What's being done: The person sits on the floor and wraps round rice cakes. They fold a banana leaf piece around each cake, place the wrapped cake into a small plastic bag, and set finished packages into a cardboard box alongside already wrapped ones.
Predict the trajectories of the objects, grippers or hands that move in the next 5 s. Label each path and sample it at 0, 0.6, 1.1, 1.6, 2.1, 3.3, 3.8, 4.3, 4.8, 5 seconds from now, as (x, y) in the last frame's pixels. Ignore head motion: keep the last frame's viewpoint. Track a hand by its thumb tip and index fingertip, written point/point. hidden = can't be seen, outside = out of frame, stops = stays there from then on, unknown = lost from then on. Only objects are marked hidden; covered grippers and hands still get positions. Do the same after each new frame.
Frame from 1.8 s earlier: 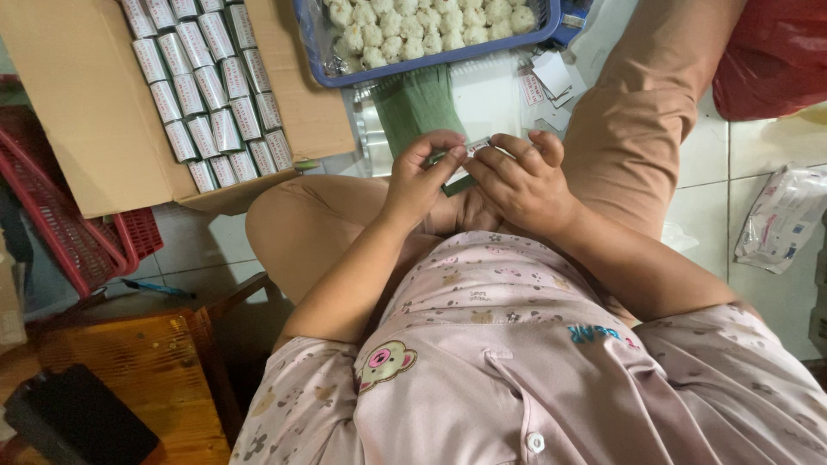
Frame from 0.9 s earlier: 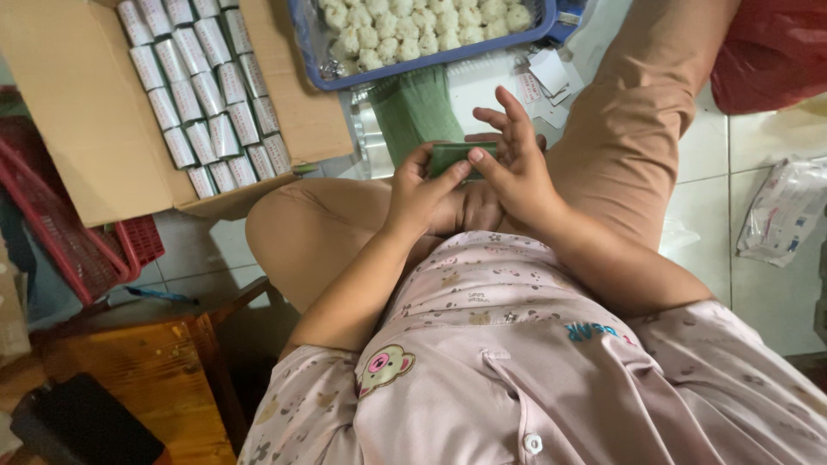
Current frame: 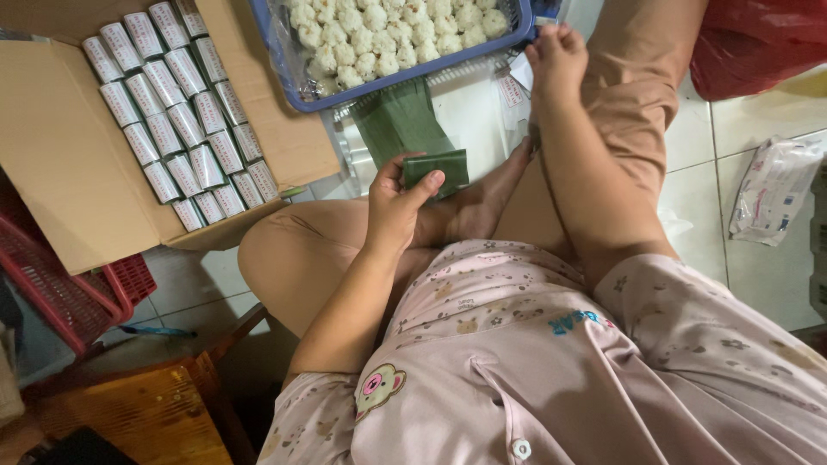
labeled leaf-wrapped rice cake package: (435, 171) (446, 160) (453, 162) (454, 171) (442, 158) (458, 172) (427, 206) (242, 174) (236, 172) (207, 159)
left hand: (435, 175)/(425, 158) (451, 159)/(438, 142) (467, 157)/(454, 143) (463, 164)/(450, 146) (450, 168)/(456, 155) (458, 188)/(445, 150) (446, 222)/(443, 156) (259, 190)/(240, 151) (264, 182)/(229, 155) (255, 185)/(221, 159)
right hand: (549, 9)/(554, 10) (560, 9)/(561, 17) (496, 122)/(516, 44) (476, 152)/(498, 82) (482, 147)/(481, 107) (485, 179)/(473, 134) (464, 202)/(451, 127) (507, 154)/(508, 89) (505, 146)/(510, 96) (484, 136)/(493, 105)

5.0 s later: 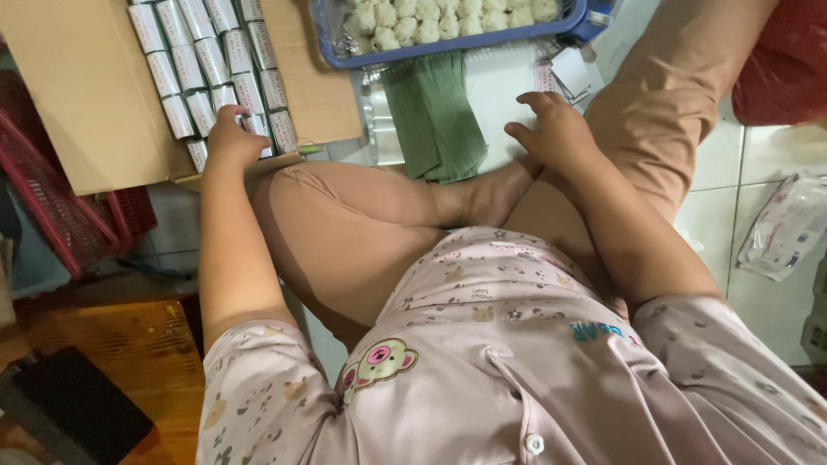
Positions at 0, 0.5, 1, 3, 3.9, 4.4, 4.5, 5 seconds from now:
round white rice cake: hidden hidden hidden hidden (450, 56) (449, 97) (453, 105) (460, 109)
translucent plastic wrapping sheet: hidden hidden hidden hidden (446, 43) (459, 100) (464, 105) (470, 124)
left hand: (269, 141)/(238, 109) (433, 111)/(419, 91) (490, 123)/(484, 141) (375, 30)/(381, 27) (415, 60)/(413, 61) (420, 77)/(454, 61) (424, 82)/(458, 66) (452, 110)/(463, 78)
right hand: (508, 128)/(523, 98) (521, 94)/(527, 96) (531, 97)/(526, 102) unknown

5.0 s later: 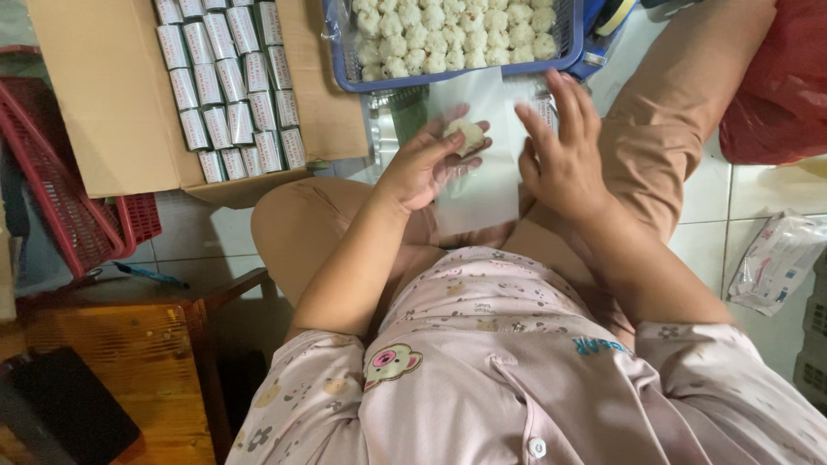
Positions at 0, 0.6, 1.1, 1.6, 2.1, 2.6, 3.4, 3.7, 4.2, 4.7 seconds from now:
round white rice cake: (463, 136) (490, 168) (485, 172) (479, 166) (488, 176) (493, 169) (499, 161) (499, 160) (519, 142) (511, 145)
translucent plastic wrapping sheet: (472, 150) (489, 152) (490, 156) (480, 148) (491, 166) (466, 162) (499, 164) (500, 164) (520, 142) (512, 145)
left hand: (455, 136)/(466, 107) (466, 161)/(493, 143) (482, 171)/(496, 156) (472, 167)/(485, 150) (487, 182)/(499, 164) (466, 158)/(480, 140) (412, 132)/(388, 132) (395, 126)/(386, 131) (439, 127)/(430, 128) (430, 131)/(422, 127)
right hand: (514, 154)/(509, 125) (500, 135)/(501, 128) (512, 141)/(529, 112) (536, 165)/(535, 156) (488, 146)/(489, 129) (497, 177)/(481, 156) (499, 170)/(504, 159) (501, 170)/(502, 161) (523, 144)/(522, 139) (516, 149)/(515, 143)

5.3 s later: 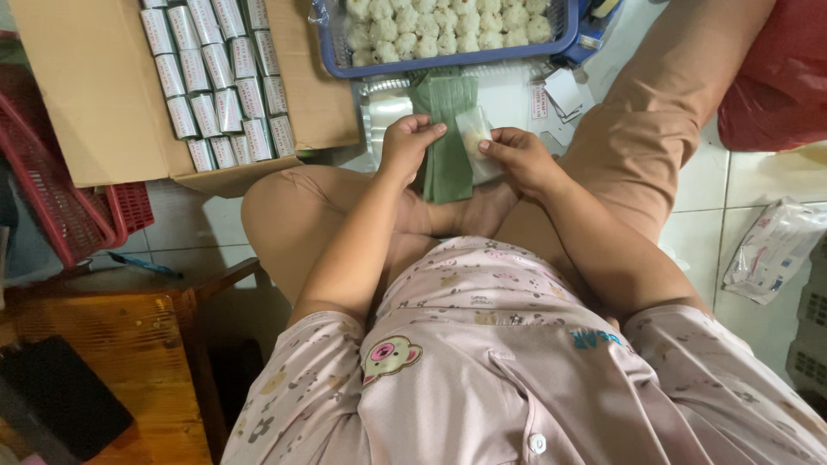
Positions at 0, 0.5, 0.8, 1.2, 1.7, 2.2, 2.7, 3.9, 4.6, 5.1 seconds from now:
round white rice cake: (476, 139) (470, 138) (465, 138) (481, 120) (452, 117) (466, 142) (467, 152) hidden hidden hidden
translucent plastic wrapping sheet: (477, 142) (473, 142) (466, 140) (482, 113) (454, 117) (466, 144) (467, 137) hidden hidden hidden
green banana leaf piece: (450, 137) (445, 148) (403, 126) (432, 119) (451, 132) (465, 153) (466, 155) (491, 158) (474, 158) (478, 141)
left hand: (442, 125)/(439, 120) (425, 146)/(426, 120) (396, 126)/(400, 108) (419, 113)/(426, 95) (448, 127)/(451, 114) (463, 140)/(467, 121) (458, 137)/(467, 128) (483, 170)/(487, 158) (461, 150)/(473, 135) (465, 159)/(469, 130)
right hand: (485, 143)/(478, 141) (478, 139)/(472, 139) (472, 138)/(466, 139) (492, 122)/(481, 113) (462, 129)/(465, 111) (485, 83)/(492, 49) (486, 168)/(444, 167) (498, 162)/(502, 164) (492, 182)/(473, 157) (489, 161)/(492, 130)

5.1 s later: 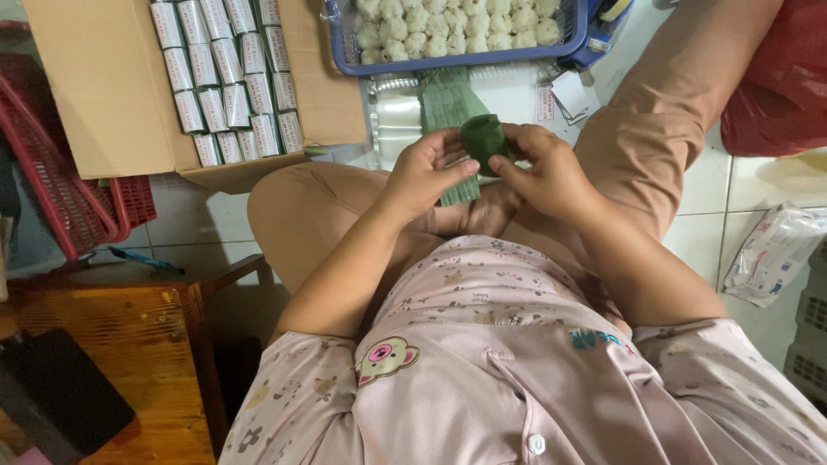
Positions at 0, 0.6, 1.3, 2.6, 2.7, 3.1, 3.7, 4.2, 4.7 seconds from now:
green banana leaf piece: (483, 142) (493, 153) (436, 140) (489, 127) (507, 105) (494, 119) (488, 129) (474, 136) (453, 143)
clear plastic outer wrapper: hidden (404, 131) (399, 134) (441, 101) (454, 95) (486, 123) (488, 129) (474, 136) (453, 143)
left hand: (469, 160)/(473, 131) (401, 112)/(374, 105) (397, 120)/(397, 89) (444, 106)/(445, 105) (448, 101)/(447, 93) (486, 127)/(470, 116) (484, 140)/(477, 118) (468, 146)/(466, 115) (448, 147)/(433, 116)
right hand: (494, 163)/(497, 132) (503, 158)/(497, 144) (446, 141)/(440, 130) (504, 129)/(494, 114) (511, 117)/(505, 100) (506, 126)/(500, 109) (503, 132)/(491, 119) (489, 136)/(480, 131) (558, 107)/(567, 99)

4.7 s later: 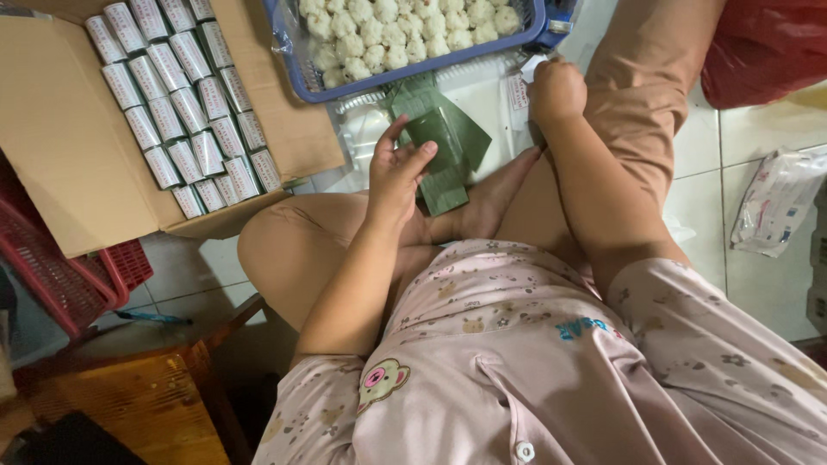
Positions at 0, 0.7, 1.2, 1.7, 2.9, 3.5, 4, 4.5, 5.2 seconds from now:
green banana leaf piece: (433, 142) (437, 135) (450, 134) (447, 131) (449, 147) (449, 155) (441, 159) (447, 156) (434, 151)
clear plastic outer wrapper: (433, 142) (437, 135) (450, 134) (447, 131) (449, 147) (449, 155) (441, 159) (447, 156) (434, 151)
white label with red print: hidden (509, 101) (464, 128) (451, 130) (451, 152) (452, 159) (448, 158) hidden hidden
left hand: (429, 148)/(409, 118) (433, 143)/(410, 110) (444, 145)/(419, 106) (443, 140)/(416, 103) (448, 145)/(442, 130) (443, 146)/(443, 130) (440, 149)/(440, 140) (450, 175)/(442, 147) (439, 160)/(426, 140)
right hand: (534, 83)/(542, 74) (508, 93)/(511, 92) (471, 120)/(479, 120) (468, 130)/(472, 124) (490, 134)/(483, 83) (460, 149)/(457, 132) (458, 187)/(459, 159) (465, 168)/(456, 134) (558, 19)/(579, 3)

